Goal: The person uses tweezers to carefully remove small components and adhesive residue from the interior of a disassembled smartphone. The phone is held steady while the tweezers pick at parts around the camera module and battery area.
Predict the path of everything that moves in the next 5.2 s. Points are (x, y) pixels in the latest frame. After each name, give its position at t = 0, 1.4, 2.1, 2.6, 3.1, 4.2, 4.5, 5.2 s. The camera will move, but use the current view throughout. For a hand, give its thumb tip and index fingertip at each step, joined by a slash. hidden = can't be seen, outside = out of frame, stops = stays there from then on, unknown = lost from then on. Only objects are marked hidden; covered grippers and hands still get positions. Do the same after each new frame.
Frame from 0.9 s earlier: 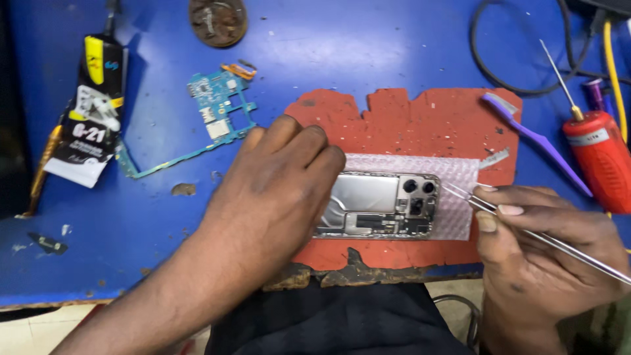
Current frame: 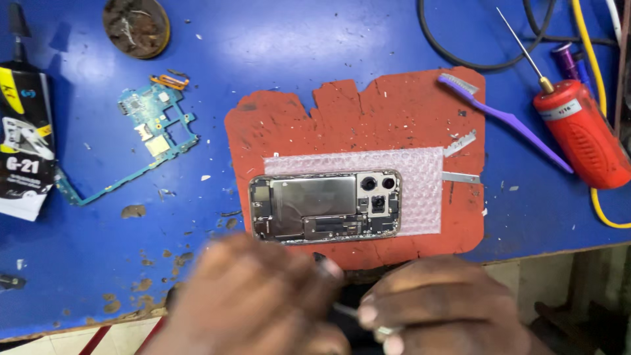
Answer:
disassembled smartphone: (325, 206) (337, 205) (331, 204) (329, 203) (330, 201) (330, 201) (311, 217) (260, 181)
long thin metal picking tool: (380, 325) (511, 228) (505, 228) (506, 223) (510, 226) (562, 239) (573, 203) hidden
left hand: (316, 313)/(314, 271) (306, 248)/(301, 161) (303, 245)/(294, 164) (298, 245)/(289, 154) (301, 240)/(288, 152) (311, 250)/(301, 157) (300, 253)/(300, 191) (276, 230)/(141, 186)
right hand: (406, 354)/(409, 335) (436, 190)/(463, 191) (426, 198)/(450, 195) (429, 198)/(454, 194) (437, 194)/(460, 195) (501, 200)/(532, 203) (476, 199)/(534, 165) (352, 236)/(366, 160)

